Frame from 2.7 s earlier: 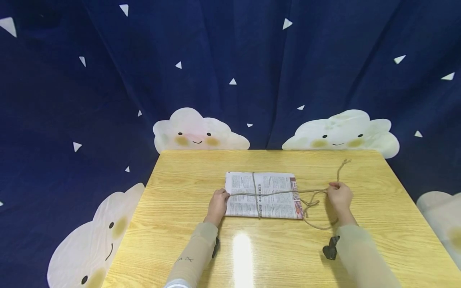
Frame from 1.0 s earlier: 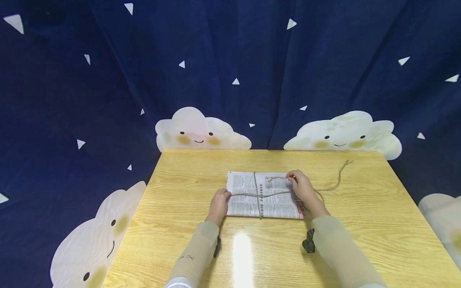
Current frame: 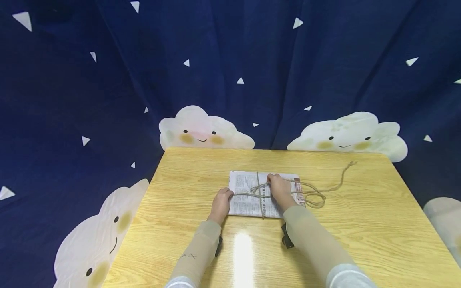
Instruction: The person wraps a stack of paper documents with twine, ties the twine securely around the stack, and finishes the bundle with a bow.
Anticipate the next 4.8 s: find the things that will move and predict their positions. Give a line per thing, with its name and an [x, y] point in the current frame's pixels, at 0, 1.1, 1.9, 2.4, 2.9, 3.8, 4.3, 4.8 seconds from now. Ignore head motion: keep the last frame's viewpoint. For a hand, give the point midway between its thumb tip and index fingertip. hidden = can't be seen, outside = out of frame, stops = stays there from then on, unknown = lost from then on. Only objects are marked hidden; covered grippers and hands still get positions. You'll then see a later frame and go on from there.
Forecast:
right hand: [271, 182] [253, 182] [255, 196] [259, 191] [270, 208] [308, 233] [328, 240] [324, 218]

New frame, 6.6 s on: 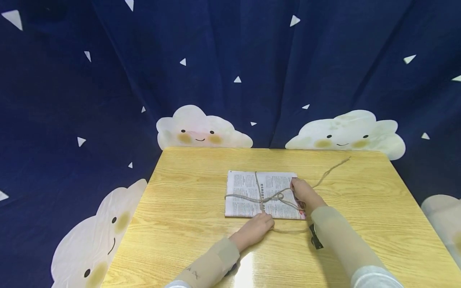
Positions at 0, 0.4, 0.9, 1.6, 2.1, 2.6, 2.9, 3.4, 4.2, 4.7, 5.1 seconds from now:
length of brown twine: [263, 201] [263, 201] [263, 201] [263, 201] [259, 198] [255, 194] [255, 191] [256, 188] [257, 187] [258, 187] [262, 187]
left hand: [275, 228] [275, 227] [268, 224] [272, 221] [265, 216] [251, 210] [245, 205] [244, 196] [244, 190] [242, 186] [232, 185]
right hand: [295, 188] [294, 188] [286, 181] [284, 180] [284, 182] [288, 195] [288, 204] [285, 211] [287, 212] [294, 194] [303, 191]

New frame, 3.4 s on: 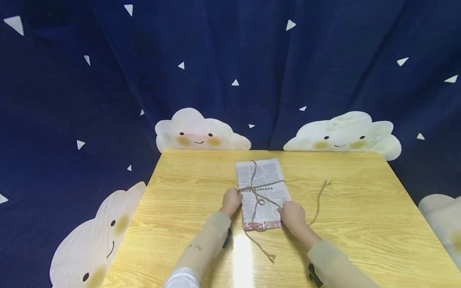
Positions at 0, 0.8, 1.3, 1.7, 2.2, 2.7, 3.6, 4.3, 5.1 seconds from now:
left hand: [242, 197] [242, 192] [240, 187] [231, 187] [225, 187] [228, 189] [245, 190] [243, 192] [240, 191]
right hand: [283, 212] [285, 213] [292, 195] [301, 192] [303, 196] [301, 197] [283, 194] [289, 193] [290, 197]

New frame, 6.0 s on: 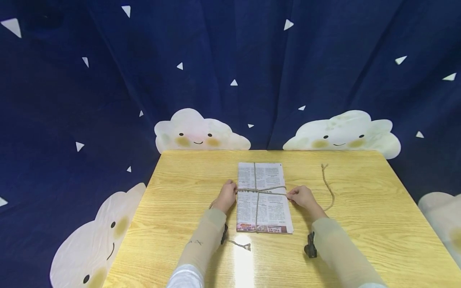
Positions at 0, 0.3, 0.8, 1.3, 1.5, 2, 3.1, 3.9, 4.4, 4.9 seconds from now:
left hand: [239, 191] [242, 189] [247, 191] stops
right hand: [290, 197] [290, 197] [288, 193] [288, 193] [290, 195] [289, 197] [326, 195] [286, 180] [275, 180] [280, 183]

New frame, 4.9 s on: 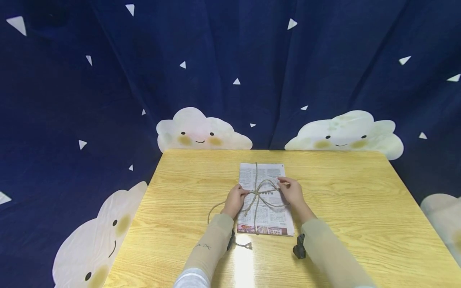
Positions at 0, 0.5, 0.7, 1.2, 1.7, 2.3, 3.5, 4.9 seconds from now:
left hand: [250, 193] [250, 193] [250, 192] [245, 192] [232, 208] [235, 241] [257, 182] [264, 187]
right hand: [282, 183] [289, 191] [287, 182] [283, 185] stops

